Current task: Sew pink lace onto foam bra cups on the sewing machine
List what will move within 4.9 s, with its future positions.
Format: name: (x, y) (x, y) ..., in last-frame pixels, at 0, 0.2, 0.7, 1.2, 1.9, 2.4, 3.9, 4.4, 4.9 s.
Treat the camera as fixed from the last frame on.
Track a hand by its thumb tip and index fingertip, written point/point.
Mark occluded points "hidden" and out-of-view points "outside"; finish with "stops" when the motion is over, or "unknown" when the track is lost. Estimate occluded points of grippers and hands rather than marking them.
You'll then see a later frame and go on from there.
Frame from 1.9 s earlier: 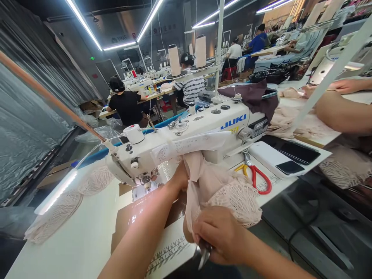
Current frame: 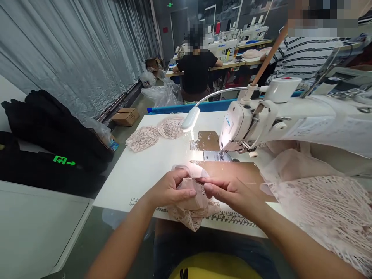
dark metal thread snips: (203, 181) (215, 184) (236, 188) (259, 191) (291, 196) stops
foam bra cup with pink lace and mesh: (193, 194) (193, 195) (191, 189) (199, 184) (237, 213) hidden (226, 207) stops
crumpled pink lace cup piece: hidden hidden (182, 210) (145, 169) stops
left hand: (198, 192)/(199, 182) (197, 196)/(197, 188) (180, 186)/(186, 167) (202, 174)/(200, 168) (206, 200)/(208, 208) (155, 179)/(153, 171) (206, 201)/(214, 208) (213, 183)/(208, 194) (205, 176)/(208, 190)
right hand: (205, 185)/(202, 195) (198, 183)/(211, 198) (229, 188)/(221, 182) (262, 192)/(253, 181) (248, 199)/(236, 195) unknown

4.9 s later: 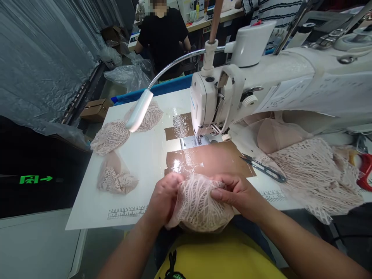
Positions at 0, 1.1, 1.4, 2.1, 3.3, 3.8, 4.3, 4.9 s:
foam bra cup with pink lace and mesh: (199, 204) (193, 205) (194, 203) (200, 204) (198, 205) (181, 155) (189, 162) (186, 152)
left hand: (174, 178)/(181, 190) (191, 201)/(190, 183) (187, 200)/(188, 181) (188, 191)/(190, 197) (183, 179)/(180, 183) (198, 156)/(198, 162) (199, 155)/(204, 153) (199, 148)/(202, 144)
right hand: (213, 192)/(215, 197) (194, 198)/(196, 204) (194, 194)/(197, 198) (199, 187)/(199, 184) (205, 178)/(205, 182) (218, 152)/(211, 156) (212, 154)/(204, 157) (213, 151)/(202, 148)

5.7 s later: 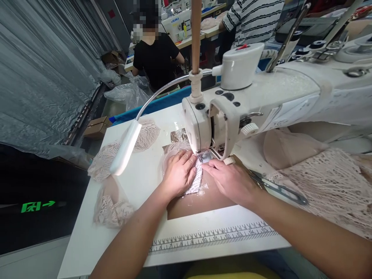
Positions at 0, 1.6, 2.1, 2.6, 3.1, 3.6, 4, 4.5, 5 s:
foam bra cup with pink lace and mesh: (183, 169) (147, 200) (117, 209) stops
pink lace-covered bra cup: hidden hidden (174, 246) outside (202, 263) (192, 245) (193, 245) (193, 236) (196, 233)
left hand: (195, 167)/(196, 157) (163, 212)/(161, 197) (182, 273)/(188, 236) outside/(185, 222) outside/(179, 249) (199, 276)/(193, 230) (183, 265)/(176, 220) (163, 249)/(167, 209) (172, 256)/(175, 218)

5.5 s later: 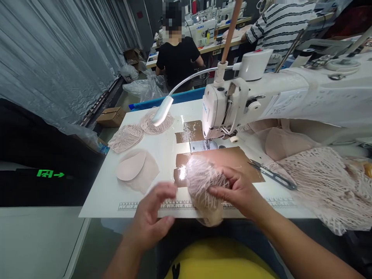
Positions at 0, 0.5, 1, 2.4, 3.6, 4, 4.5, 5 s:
pink lace-covered bra cup: (206, 188) (200, 212) (202, 210) hidden (195, 154) (193, 152) (191, 151) (200, 171)
left hand: (180, 218)/(179, 202) (200, 216)/(199, 202) (198, 189)/(197, 193) unknown
right hand: (209, 188)/(207, 181) (201, 190)/(207, 198) (201, 184)/(209, 192) (236, 160)/(232, 163) (221, 157)/(211, 153) (223, 158)/(211, 155) (223, 158)/(212, 156) (222, 158)/(212, 159)

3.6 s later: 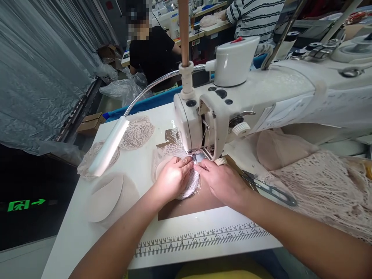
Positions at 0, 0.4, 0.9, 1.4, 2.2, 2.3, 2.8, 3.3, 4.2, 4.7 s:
pink lace-covered bra cup: (179, 172) (176, 169) (174, 168) (185, 197) (197, 211) (195, 209) (185, 197) (179, 188) (177, 186) (176, 186)
left hand: (192, 169)/(197, 165) (190, 169)/(195, 163) (187, 167)/(190, 157) (184, 210)/(204, 205) (195, 189)/(196, 170) (194, 187)/(195, 168) (183, 180)/(194, 161) (192, 185)/(190, 190) (191, 193)/(201, 189) (193, 193)/(204, 186)
right hand: (209, 172)/(197, 168) (211, 173)/(197, 169) (211, 173)/(198, 170) (208, 177)/(198, 178) (209, 175)/(201, 175) (210, 174)/(202, 174) (209, 173)/(203, 175) (212, 172)/(202, 174) (223, 196)/(208, 193) (223, 196)/(208, 194)

